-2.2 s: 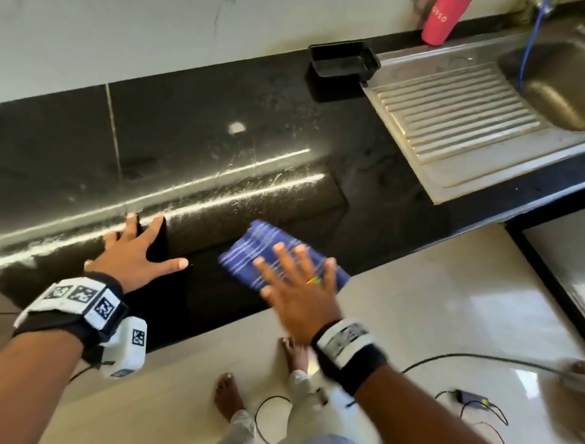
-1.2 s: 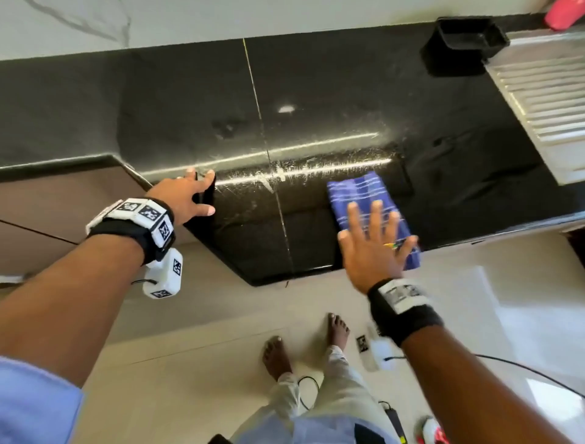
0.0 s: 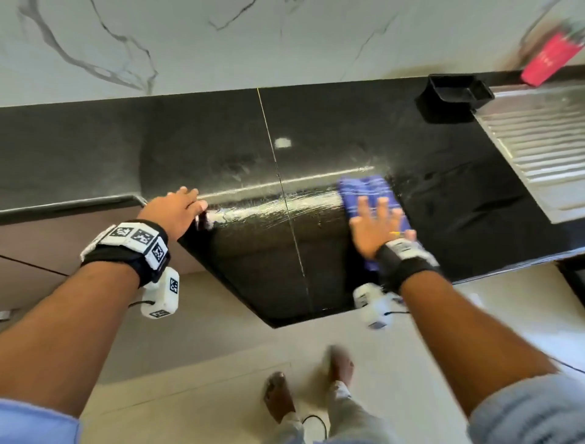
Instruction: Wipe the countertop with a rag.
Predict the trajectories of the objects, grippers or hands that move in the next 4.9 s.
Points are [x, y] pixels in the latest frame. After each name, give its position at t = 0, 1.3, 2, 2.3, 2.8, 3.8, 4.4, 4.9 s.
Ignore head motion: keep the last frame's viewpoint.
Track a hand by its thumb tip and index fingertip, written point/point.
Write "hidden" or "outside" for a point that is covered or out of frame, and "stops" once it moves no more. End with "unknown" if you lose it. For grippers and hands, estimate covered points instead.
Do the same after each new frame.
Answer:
blue checked rag: [373, 215] [384, 194] [404, 160] [476, 142] [439, 144] [294, 159] [298, 159] [272, 124]
left hand: [202, 204]/[195, 194] [332, 171]/[313, 142] [330, 182]/[313, 142] [330, 183]/[313, 142] [334, 178]/[315, 141] [188, 188]/[175, 147] [119, 168]/[141, 147] [115, 151]/[118, 128]
right hand: [356, 219]/[364, 200] [385, 203]/[375, 183] [402, 167]/[396, 149] [459, 140]/[466, 130] [425, 148]/[427, 135] [261, 166]/[278, 144] [265, 167]/[277, 147] [247, 134]/[254, 119]

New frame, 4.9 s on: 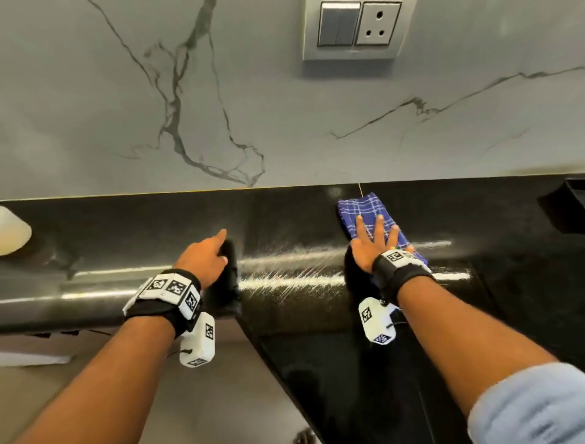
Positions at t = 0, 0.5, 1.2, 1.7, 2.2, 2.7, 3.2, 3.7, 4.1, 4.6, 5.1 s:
blue checked rag: [377, 227] [336, 215] [395, 209] [369, 220] [449, 214] [507, 217] [538, 246] [564, 247] [564, 247] [565, 245] [559, 230]
black plastic tray: [577, 195] [577, 195] [577, 195] [577, 195] [577, 195] [577, 195] [577, 195] outside outside outside outside
left hand: [219, 256]/[222, 229] [272, 250]/[259, 221] [290, 279]/[270, 230] [289, 277]/[268, 227] [346, 243]/[330, 211] [482, 303]/[443, 243] [472, 282]/[443, 247] [480, 263]/[454, 243] [474, 265]/[452, 241] [464, 287]/[441, 253] [466, 280]/[442, 240]
right hand: [353, 242]/[358, 222] [322, 231]/[323, 207] [382, 216]/[386, 195] [372, 234]/[363, 214] [454, 229]/[448, 206] [507, 225]/[508, 204] [559, 260]/[540, 237] outside outside [580, 268]/[575, 240] [577, 258]/[568, 226]

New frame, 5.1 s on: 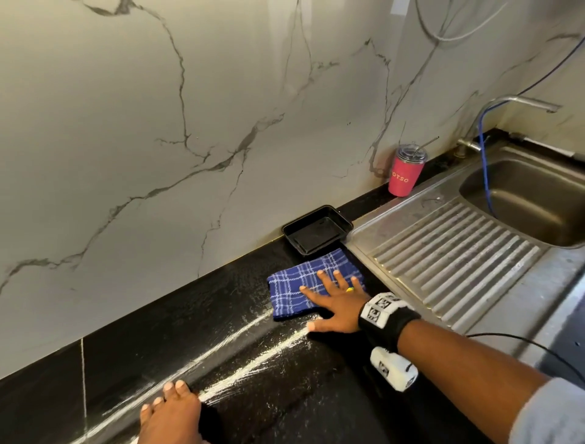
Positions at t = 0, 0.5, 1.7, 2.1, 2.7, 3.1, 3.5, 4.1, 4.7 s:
blue checked rag: [314, 284] [258, 283] [337, 341] outside outside outside [279, 434] [286, 407] [332, 263]
left hand: [204, 423]/[178, 375] [204, 393]/[179, 368] outside outside outside outside outside/[269, 443] [280, 428]/[276, 419] [327, 333]/[316, 319]
right hand: [308, 327]/[303, 288] [243, 321]/[246, 286] [313, 395]/[318, 352] outside outside outside [269, 429]/[275, 427] [300, 413]/[292, 345] [344, 250]/[346, 251]

